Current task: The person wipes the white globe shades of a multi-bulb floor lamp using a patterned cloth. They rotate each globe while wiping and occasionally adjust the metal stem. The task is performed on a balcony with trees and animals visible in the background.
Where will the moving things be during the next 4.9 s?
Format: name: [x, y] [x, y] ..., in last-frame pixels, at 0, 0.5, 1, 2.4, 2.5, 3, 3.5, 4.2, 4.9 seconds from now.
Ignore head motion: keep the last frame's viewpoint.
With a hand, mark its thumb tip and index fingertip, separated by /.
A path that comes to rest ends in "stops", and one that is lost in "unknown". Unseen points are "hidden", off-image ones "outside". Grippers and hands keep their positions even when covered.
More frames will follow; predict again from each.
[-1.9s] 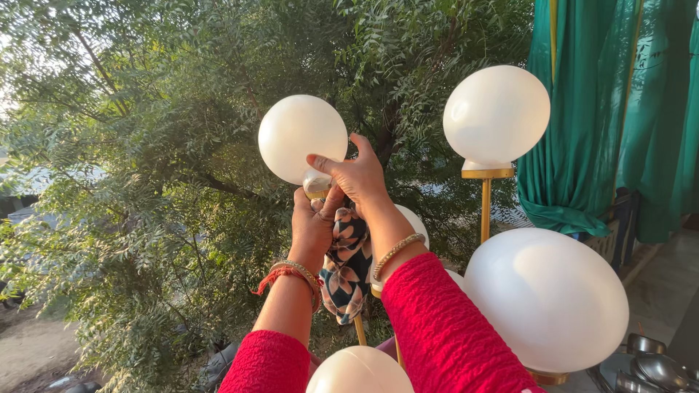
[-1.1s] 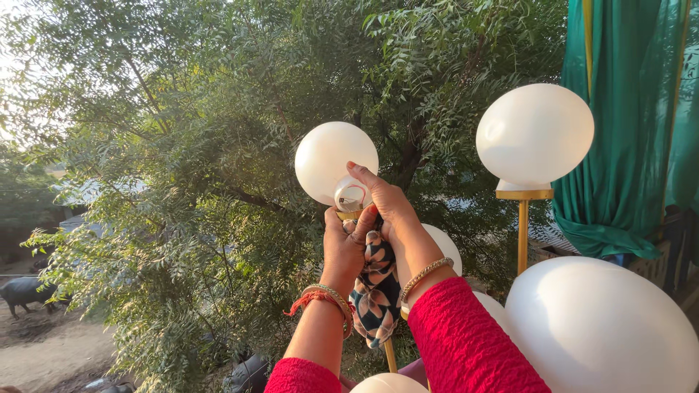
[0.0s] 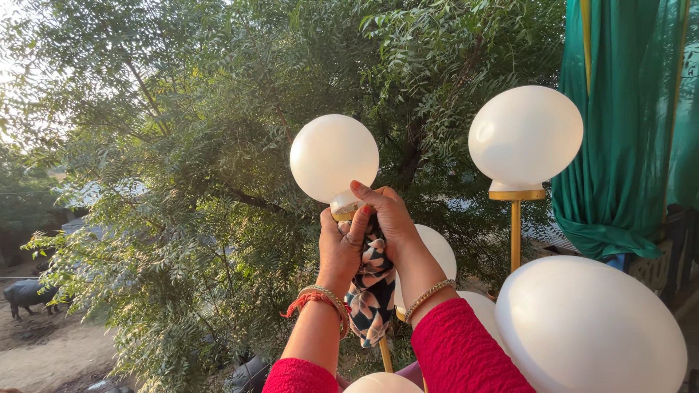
patterned floral cloth: [371, 286] [370, 281] [374, 283] [382, 277] [383, 279] [383, 292] [384, 287] [381, 290] [383, 276]
left hand: [364, 209]/[347, 206] [348, 207]/[346, 204] [353, 202]/[348, 204] [370, 203]/[336, 198] [369, 203]/[338, 200] [369, 203]/[340, 204] [366, 200]/[336, 206] [363, 203]/[333, 200] [364, 203]/[340, 203]
right hand: [359, 182]/[369, 199] [364, 193]/[370, 197] [359, 182]/[368, 186] [347, 162]/[358, 158] [347, 164]/[361, 158] [357, 171]/[375, 162] [361, 177]/[375, 164] [365, 179]/[374, 170] [374, 176]/[380, 187]

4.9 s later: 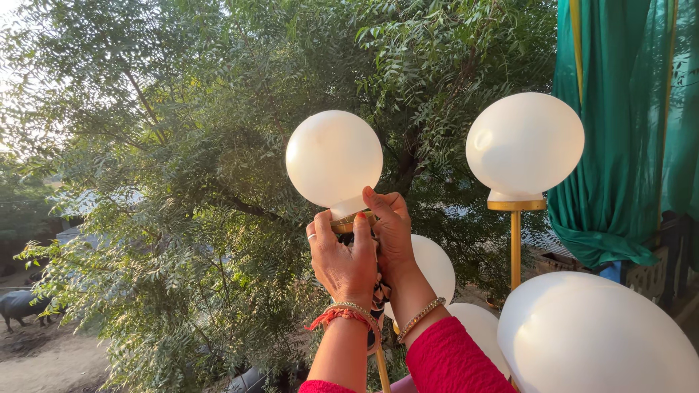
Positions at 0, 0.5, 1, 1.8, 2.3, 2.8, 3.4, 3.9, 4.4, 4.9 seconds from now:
patterned floral cloth: [380, 290] [379, 296] [375, 295] [363, 289] [365, 292] [365, 294] [365, 317] [383, 322] [388, 325] [396, 325]
gold multi-globe floor lamp: [467, 288] [467, 288] [467, 288] [467, 288] [467, 288] [467, 288] [467, 288] [467, 288] [464, 286] [450, 286]
left hand: [360, 215]/[337, 215] [357, 214]/[336, 218] [359, 217]/[333, 216] [342, 210]/[337, 216] [341, 214]/[336, 222] [350, 212]/[334, 219] [348, 210]/[346, 220] [349, 207]/[370, 233] [346, 241]/[373, 272] [362, 260]/[378, 284]
right hand: [371, 188]/[376, 198] [368, 191]/[375, 200] [365, 197]/[375, 203] [367, 210]/[371, 208] [330, 181]/[375, 159] [342, 180]/[376, 161] [353, 199]/[374, 187] [367, 296]/[369, 280] [403, 300]/[447, 286] [403, 303]/[428, 277]

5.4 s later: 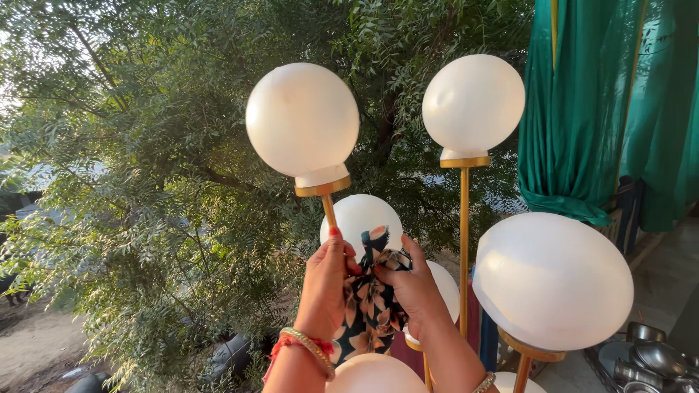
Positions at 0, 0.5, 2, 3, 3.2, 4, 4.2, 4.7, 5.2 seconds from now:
patterned floral cloth: [371, 297] [370, 310] [422, 325] [363, 304] [356, 292] [361, 290] [354, 305] [355, 298] [367, 291]
white globe shade: [303, 120] [273, 129] [323, 116] [314, 125] stops
gold multi-globe floor lamp: [421, 253] [407, 255] [411, 260] [416, 270] [416, 270] [416, 270] [416, 270] [416, 270] [426, 270]
left hand: [331, 231]/[350, 253] [302, 250]/[330, 288] [367, 268]/[391, 293] [342, 293]/[349, 276] [330, 266]/[343, 259] [346, 202]/[332, 191] [384, 210]/[360, 198] [339, 203]/[343, 215] [376, 203]/[371, 212]
right hand: [379, 269]/[402, 236] [369, 288]/[401, 247] [412, 289]/[425, 244] [386, 275]/[387, 262] [382, 290]/[397, 274] [367, 309]/[378, 286] [366, 314]/[373, 287] [395, 324]/[407, 308] [390, 337]/[393, 332]

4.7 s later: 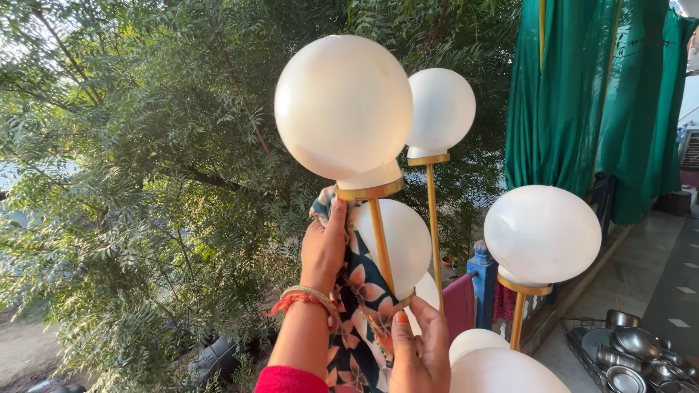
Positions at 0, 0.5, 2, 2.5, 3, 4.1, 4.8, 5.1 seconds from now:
patterned floral cloth: [358, 295] [369, 288] [401, 307] [411, 312] [387, 270] [375, 284] [330, 281] [320, 290]
white globe shade: [343, 107] [343, 107] [422, 83] [423, 85] [408, 82] stops
gold multi-globe floor lamp: [433, 262] [432, 264] [449, 288] [459, 286] [483, 290] [435, 288] [443, 284] [429, 284]
left hand: [340, 197]/[342, 210] [380, 196]/[372, 206] [420, 218]/[368, 221] [429, 217]/[383, 222] [414, 214]/[370, 218] [391, 213]/[356, 218] [417, 228]/[368, 181] [401, 210]/[374, 181]
right hand: [401, 320]/[410, 303] [392, 333]/[393, 328] [438, 323]/[420, 326] [445, 320]/[428, 319] [401, 339]/[413, 292] [384, 300]/[370, 311] [392, 304]/[405, 272] [364, 317]/[390, 289]

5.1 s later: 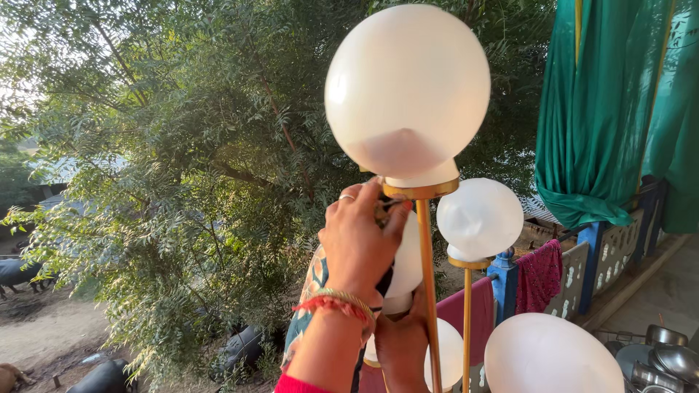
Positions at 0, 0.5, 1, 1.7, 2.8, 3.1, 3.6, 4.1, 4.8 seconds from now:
patterned floral cloth: [328, 278] [365, 282] [359, 277] [365, 280] [357, 324] [348, 285] [365, 291] [351, 257] [342, 311]
left hand: [405, 207]/[382, 180] [408, 207]/[382, 202] [343, 242]/[332, 226] [408, 200]/[400, 187] [324, 266]/[345, 260] [330, 214]/[336, 199] [390, 311]/[366, 278] [365, 235]/[330, 231] [340, 289]/[349, 288]
right hand: [373, 308]/[399, 284] [378, 312]/[401, 280] [380, 314]/[392, 322] [368, 311]/[398, 284] [364, 303]/[403, 282] [372, 303]/[397, 283] [372, 302]/[395, 283] [376, 305]/[405, 282] [366, 301]/[405, 274]

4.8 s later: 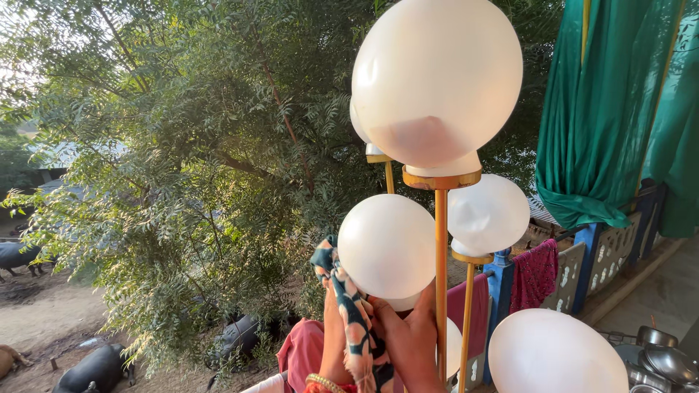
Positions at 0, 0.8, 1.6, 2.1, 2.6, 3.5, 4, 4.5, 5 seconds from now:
patterned floral cloth: [349, 306] [347, 273] [346, 278] [353, 284] [347, 273] [379, 234] [353, 287] [360, 230] [346, 260]
gold multi-globe floor lamp: [441, 273] [455, 273] [460, 273] [463, 275] [467, 273] stops
left hand: [348, 283]/[356, 283] [337, 211]/[352, 214] [347, 203]/[369, 214] [340, 231]/[355, 233] [343, 275]/[354, 270] [420, 193]/[412, 194] [342, 221]/[365, 221] [366, 243]/[355, 222] [346, 253]/[361, 247]
right hand: [376, 297]/[415, 270] [365, 285]/[442, 238] [349, 279]/[423, 221] [360, 276]/[426, 220] [366, 274]/[429, 219] [372, 272]/[430, 222] [364, 279]/[432, 221] [367, 275]/[434, 221] [366, 273]/[431, 218]

